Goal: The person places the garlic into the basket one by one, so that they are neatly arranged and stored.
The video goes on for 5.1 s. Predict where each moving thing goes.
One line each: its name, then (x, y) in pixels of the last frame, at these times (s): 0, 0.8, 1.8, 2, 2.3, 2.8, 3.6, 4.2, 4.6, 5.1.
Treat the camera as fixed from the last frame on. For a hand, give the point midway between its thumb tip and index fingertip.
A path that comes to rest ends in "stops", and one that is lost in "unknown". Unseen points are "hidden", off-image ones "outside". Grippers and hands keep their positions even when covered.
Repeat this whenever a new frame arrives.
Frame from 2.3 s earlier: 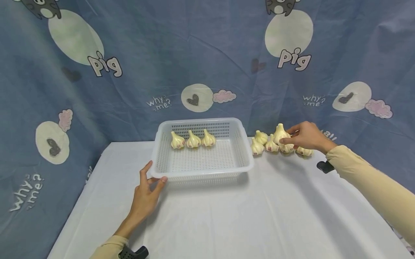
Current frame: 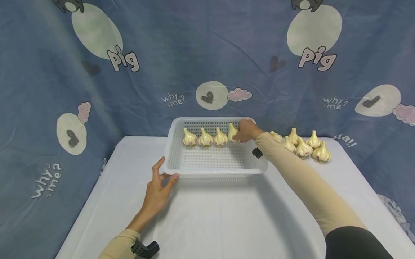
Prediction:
right hand: (230, 139) (230, 140) (229, 138) (228, 139) (229, 138) (253, 125) (266, 144) (264, 148) (264, 150) (257, 149)

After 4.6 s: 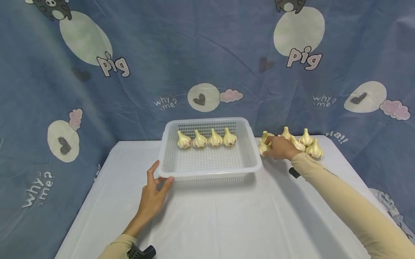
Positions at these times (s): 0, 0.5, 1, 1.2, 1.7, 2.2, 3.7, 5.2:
garlic bulb: (263, 147) (260, 148) (260, 148) (260, 149) (262, 146) (268, 136) (224, 137) (186, 155)
right hand: (258, 149) (251, 149) (251, 148) (251, 149) (254, 147) (262, 135) (217, 138) (181, 153)

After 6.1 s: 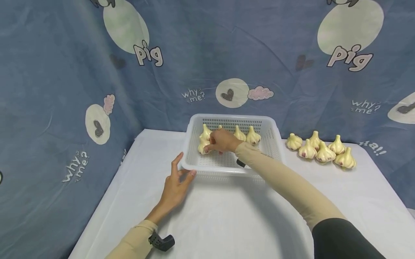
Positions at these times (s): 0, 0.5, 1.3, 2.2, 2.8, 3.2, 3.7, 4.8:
garlic bulb: (307, 150) (307, 150) (307, 150) (307, 150) (306, 152) (305, 152) (305, 153) (302, 135)
right hand: (203, 148) (206, 143) (291, 133) (298, 150) (298, 152) (296, 153) (296, 153) (291, 138)

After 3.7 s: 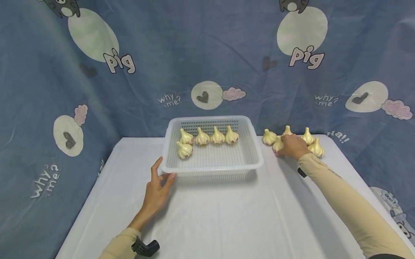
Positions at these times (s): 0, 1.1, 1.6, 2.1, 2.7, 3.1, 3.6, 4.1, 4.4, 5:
garlic bulb: (278, 146) (272, 129) (256, 125) (238, 130) (216, 137) (204, 145) (202, 149) stops
right hand: (272, 147) (264, 133) (249, 127) (232, 132) (211, 141) (201, 148) (198, 150) (200, 150) (200, 152) (203, 150)

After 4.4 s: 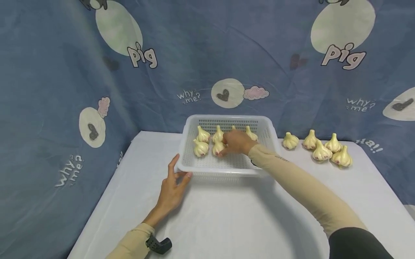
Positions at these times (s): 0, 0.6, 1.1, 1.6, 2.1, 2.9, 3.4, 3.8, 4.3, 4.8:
garlic bulb: (322, 153) (322, 153) (322, 153) (322, 153) (322, 153) (321, 155) (321, 155) (320, 156) (320, 154) (313, 140)
right hand: (217, 151) (220, 149) (271, 121) (315, 133) (316, 152) (313, 154) (311, 155) (311, 155) (311, 153) (301, 141)

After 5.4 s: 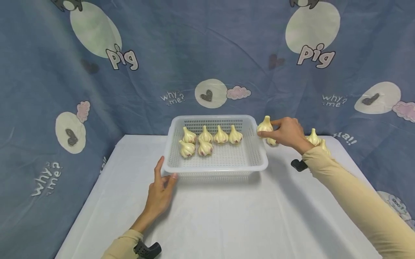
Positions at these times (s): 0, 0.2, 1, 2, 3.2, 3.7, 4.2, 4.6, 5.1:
garlic bulb: (265, 127) (254, 128) (226, 140) (222, 147) stops
right hand: (256, 131) (246, 132) (219, 143) (219, 151) (218, 146) (246, 126) (268, 131) (266, 136) (265, 136)

